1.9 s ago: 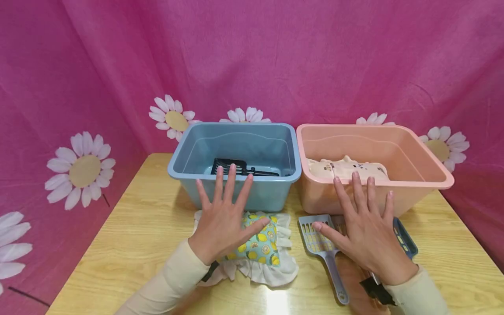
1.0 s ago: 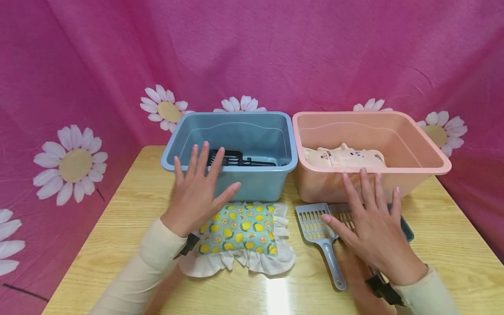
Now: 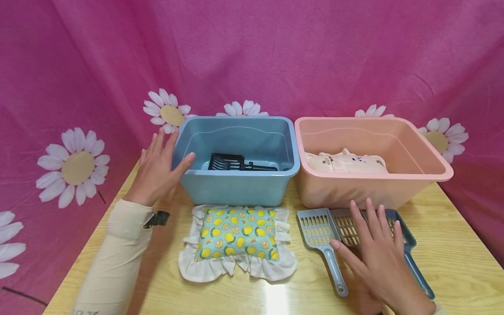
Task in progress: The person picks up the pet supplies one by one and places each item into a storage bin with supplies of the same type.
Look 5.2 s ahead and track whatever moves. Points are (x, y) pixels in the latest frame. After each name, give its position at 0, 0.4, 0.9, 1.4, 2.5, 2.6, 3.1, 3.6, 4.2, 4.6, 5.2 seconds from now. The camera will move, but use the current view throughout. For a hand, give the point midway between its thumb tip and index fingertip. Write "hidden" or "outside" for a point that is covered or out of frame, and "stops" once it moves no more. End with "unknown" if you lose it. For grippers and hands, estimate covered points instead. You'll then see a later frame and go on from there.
right hand: (341, 219) (343, 228) (339, 237) (335, 247) (331, 256) (330, 258) (329, 260) (332, 260) (337, 260) (342, 261) (342, 260)

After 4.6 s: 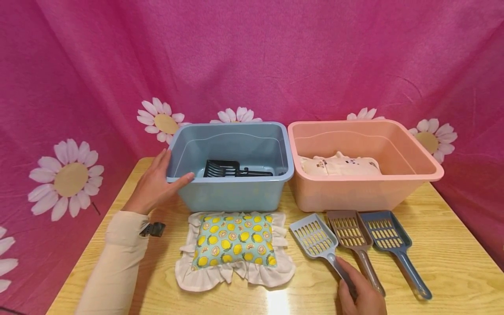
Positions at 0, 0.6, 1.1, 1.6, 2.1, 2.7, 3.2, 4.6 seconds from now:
light blue litter scoop: (320, 245) (321, 246) (324, 246) (329, 242) (332, 232) (326, 221) (323, 206) (305, 166)
right hand: (339, 263) (339, 263) (341, 261) (349, 260) (353, 252) (351, 242) (348, 227) (332, 183)

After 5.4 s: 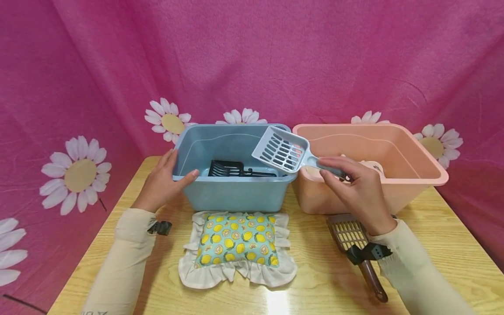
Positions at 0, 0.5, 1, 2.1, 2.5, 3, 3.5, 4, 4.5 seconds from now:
light blue litter scoop: (294, 155) (279, 153) (264, 152) (237, 155) (233, 157) (228, 159) (227, 163) (227, 165) (227, 168)
right hand: (321, 167) (305, 161) (288, 157) (260, 158) (256, 159) (250, 159) (247, 163) stops

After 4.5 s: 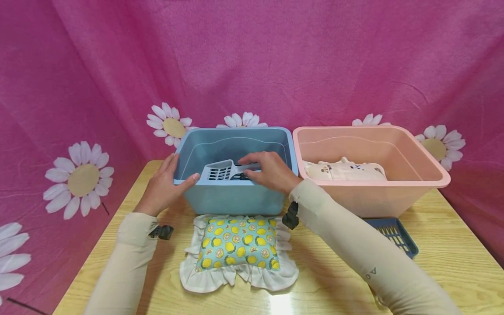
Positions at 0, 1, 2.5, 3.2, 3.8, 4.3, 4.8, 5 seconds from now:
right hand: (245, 167) (245, 168) (246, 168) (246, 168) (244, 165) (251, 168) (265, 172) (271, 175)

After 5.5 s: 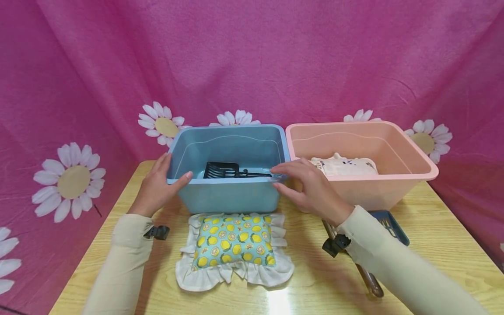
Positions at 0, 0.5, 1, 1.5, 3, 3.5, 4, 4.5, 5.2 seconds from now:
brown litter scoop: (346, 250) (346, 250) (346, 250) (346, 250) (346, 250) (346, 250) (346, 250) (346, 250) (344, 233)
right hand: (275, 179) (292, 190) (305, 204) (318, 219) (350, 253) (356, 258) stops

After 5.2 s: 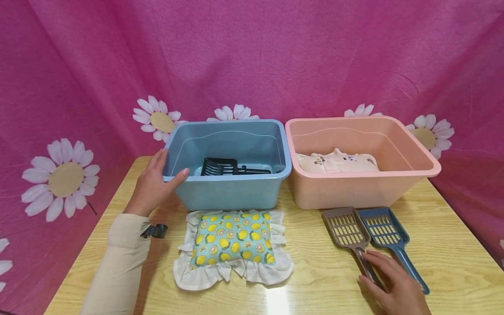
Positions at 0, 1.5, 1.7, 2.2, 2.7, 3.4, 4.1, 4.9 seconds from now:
right hand: (355, 259) (364, 260) (368, 259) (373, 257) (372, 256) (368, 254) (367, 254) (372, 253)

